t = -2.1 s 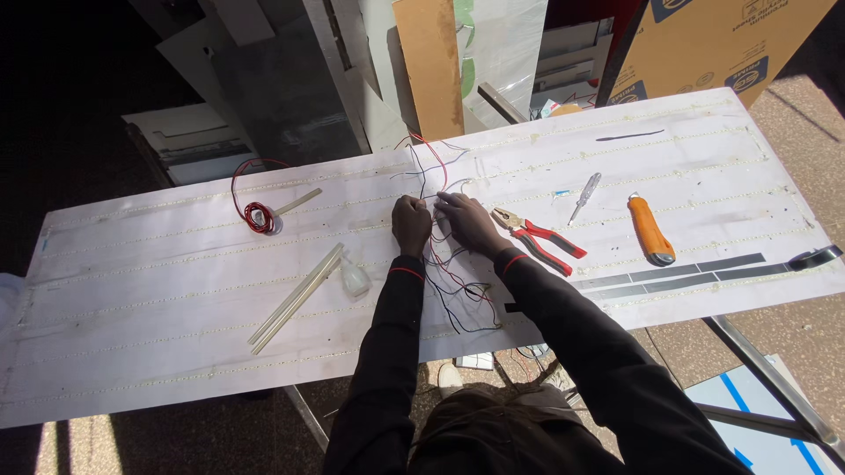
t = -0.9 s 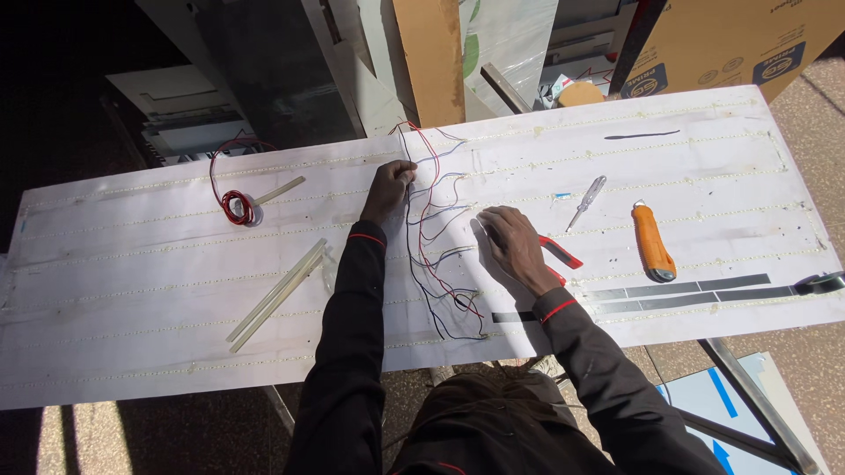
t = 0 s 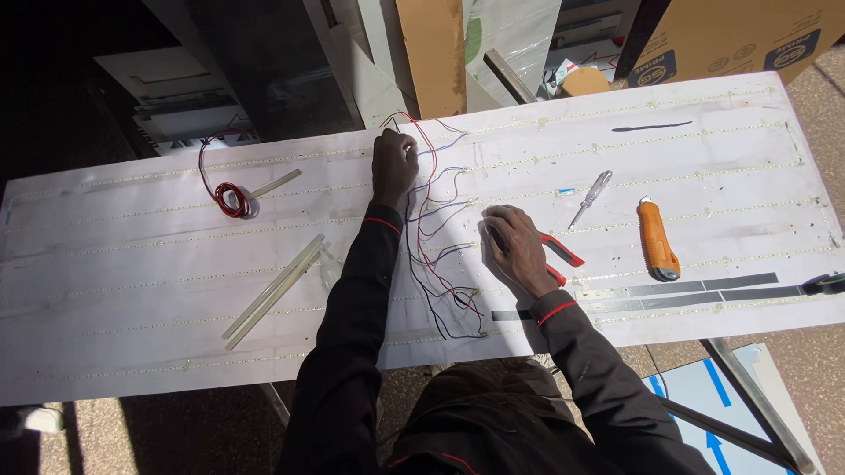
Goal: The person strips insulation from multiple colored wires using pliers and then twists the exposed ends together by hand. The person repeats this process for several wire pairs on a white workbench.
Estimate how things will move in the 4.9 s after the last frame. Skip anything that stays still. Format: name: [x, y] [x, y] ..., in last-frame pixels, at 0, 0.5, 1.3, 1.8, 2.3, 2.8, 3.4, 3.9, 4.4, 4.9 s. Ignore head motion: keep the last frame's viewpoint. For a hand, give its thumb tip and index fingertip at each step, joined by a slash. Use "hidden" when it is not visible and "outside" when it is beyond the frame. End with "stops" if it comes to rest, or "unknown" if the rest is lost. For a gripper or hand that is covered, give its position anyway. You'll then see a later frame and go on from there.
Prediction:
red-handled pliers: [548, 247] [524, 236] [530, 218] [421, 184] [393, 182] [400, 182] [394, 198] [389, 222] [388, 241] [440, 257]
bunch of red, black and blue wires: [426, 235] [426, 236] [427, 229] [432, 235] [426, 241] [432, 249] [435, 219] [435, 225] [443, 221] [429, 238]
left hand: [418, 145]/[423, 141] [418, 143]/[403, 143] [406, 138]/[409, 141] [414, 132]/[411, 127] [410, 131]/[407, 127] [408, 140]/[403, 136] [370, 139]/[389, 142] [361, 161]/[379, 162] [410, 187]/[417, 172] [386, 164]/[397, 164]
right hand: [487, 239]/[481, 224] [508, 255]/[516, 219] [539, 240]/[535, 229] [423, 213]/[416, 194] [403, 208]/[396, 189] [393, 181]/[391, 180] [385, 211]/[379, 194] [387, 220]/[385, 204] [380, 233]/[376, 213] [446, 253]/[428, 223]

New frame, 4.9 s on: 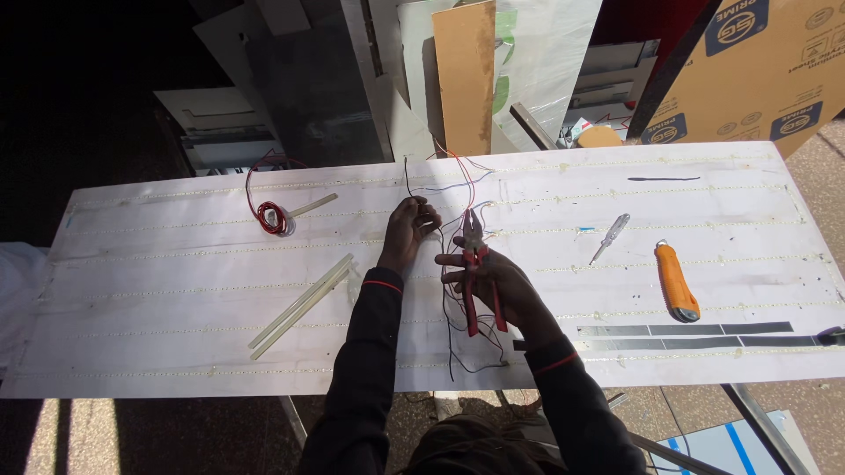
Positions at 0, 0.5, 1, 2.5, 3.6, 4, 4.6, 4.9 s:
red-handled pliers: [477, 264] [529, 253] [529, 253] hidden hidden hidden hidden hidden
left hand: [418, 194]/[429, 194] [413, 190]/[423, 191] [420, 194]/[418, 192] [439, 198]/[443, 195] stops
right hand: [471, 276]/[454, 248] [488, 247]/[485, 231] [433, 196]/[427, 183] [424, 197]/[418, 193] [430, 195]/[431, 190] [435, 192]/[428, 180] [434, 198]/[430, 189] [434, 195]/[431, 190]

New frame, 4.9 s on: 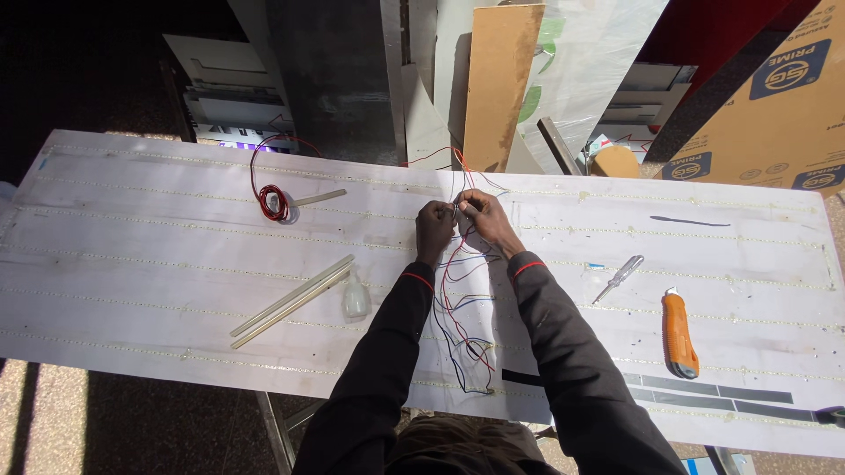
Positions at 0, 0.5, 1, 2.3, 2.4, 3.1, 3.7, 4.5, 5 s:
left hand: [456, 200]/[458, 207] [460, 212]/[457, 199] [467, 202]/[468, 203] [444, 196]/[444, 198] [431, 196]/[429, 196] [458, 215]/[458, 204] [468, 203]/[463, 204] [454, 199]/[451, 197] [457, 209]/[457, 205]

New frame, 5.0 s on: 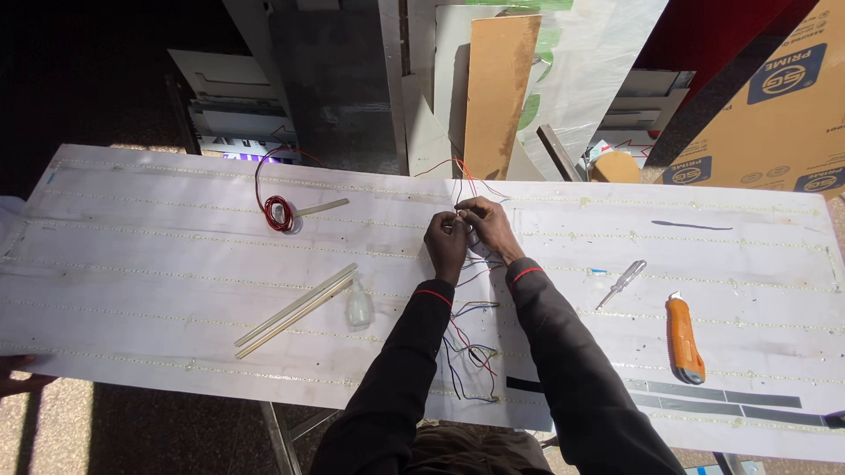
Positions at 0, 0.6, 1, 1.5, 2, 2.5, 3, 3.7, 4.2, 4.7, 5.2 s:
left hand: [459, 218]/[459, 214] [452, 213]/[455, 212] [457, 215]/[459, 211] [463, 218]/[464, 209] [478, 225]/[473, 216] [463, 211]/[470, 215] [449, 211]/[436, 203] [459, 216]/[462, 214] [466, 217]/[461, 206] [465, 210]/[467, 216] [464, 213]/[462, 207]

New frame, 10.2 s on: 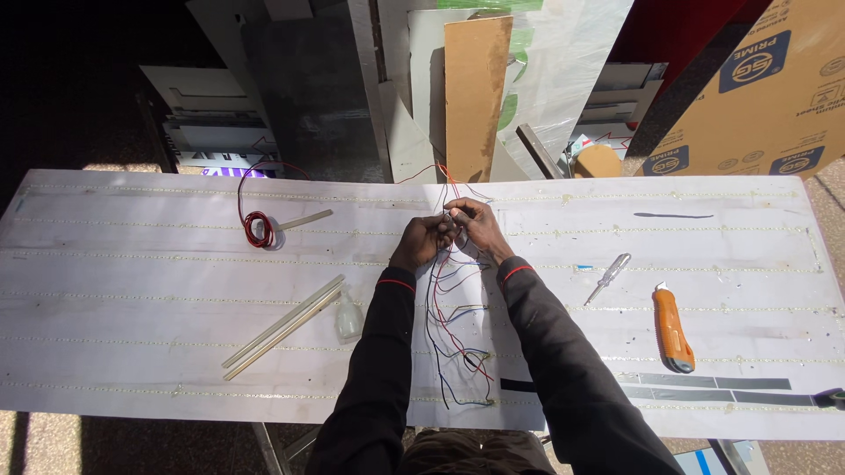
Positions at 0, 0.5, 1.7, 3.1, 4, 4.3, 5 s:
red-handled pliers: hidden hidden [560, 347] [560, 347] [560, 347] [560, 347] [563, 328]
left hand: [455, 209]/[461, 216] [447, 209]/[448, 211] [424, 207]/[408, 194] [451, 211]/[437, 207] [443, 206]/[440, 202] [436, 203]/[439, 202] [461, 179]/[453, 185]
right hand: [440, 207]/[436, 199] [441, 206]/[437, 196] [498, 279]/[496, 262] [512, 292]/[517, 283] [513, 293]/[516, 284] [513, 293]/[516, 281] [521, 317]/[534, 285]

